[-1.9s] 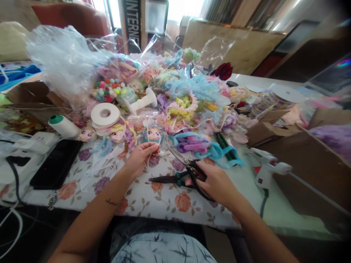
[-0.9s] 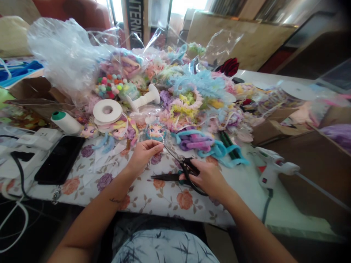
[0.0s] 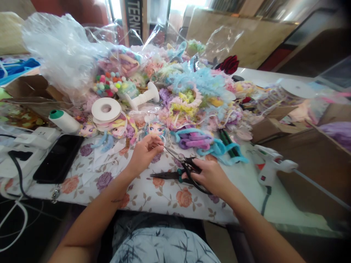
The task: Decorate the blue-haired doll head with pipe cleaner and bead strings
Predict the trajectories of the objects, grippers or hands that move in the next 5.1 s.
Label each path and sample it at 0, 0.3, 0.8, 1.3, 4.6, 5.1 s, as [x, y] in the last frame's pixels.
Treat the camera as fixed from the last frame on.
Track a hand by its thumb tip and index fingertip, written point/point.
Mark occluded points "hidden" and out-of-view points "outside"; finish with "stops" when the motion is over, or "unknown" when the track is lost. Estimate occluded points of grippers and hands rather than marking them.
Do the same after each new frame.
black-handled scissors: [187, 165] [188, 165] [222, 174] [226, 169] [237, 172] [237, 172]
white pearl bead string: [152, 148] [157, 147] [154, 147] [153, 146] [150, 156] [149, 157]
left hand: [164, 146]/[163, 144] [165, 148]/[170, 146] [161, 156]/[171, 150] [164, 161]/[177, 153] [146, 136]/[143, 133] [146, 135]/[143, 131]
right hand: [188, 171]/[196, 174] [188, 171]/[197, 175] [218, 176]/[222, 176] [218, 172]/[216, 164] unknown

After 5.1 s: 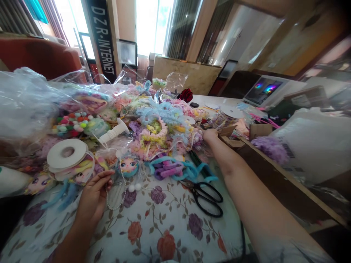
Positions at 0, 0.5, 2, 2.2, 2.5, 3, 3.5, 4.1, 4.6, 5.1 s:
white plastic bead spool: [113, 134] [113, 134] [113, 134] [111, 142] [104, 163] [127, 144] [143, 144] [147, 158] [155, 158] [178, 138]
white pearl bead string: [119, 203] [113, 202] [136, 158] [131, 156] [157, 161] [136, 184] [144, 177] [156, 169] hidden hidden
left hand: [114, 176]/[111, 171] [104, 172]/[101, 169] [108, 147]/[96, 131] unknown
right hand: [201, 125]/[205, 124] [181, 143]/[180, 140] [157, 174]/[155, 167] [159, 174]/[157, 168] [167, 160]/[170, 164] [146, 199]/[146, 204] [150, 191]/[146, 193] [156, 177]/[152, 175] [158, 169]/[161, 173] [183, 139]/[183, 134]

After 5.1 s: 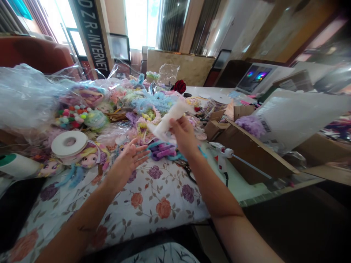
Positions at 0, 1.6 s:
left hand: [132, 143]/[138, 138] [97, 154]/[95, 147]

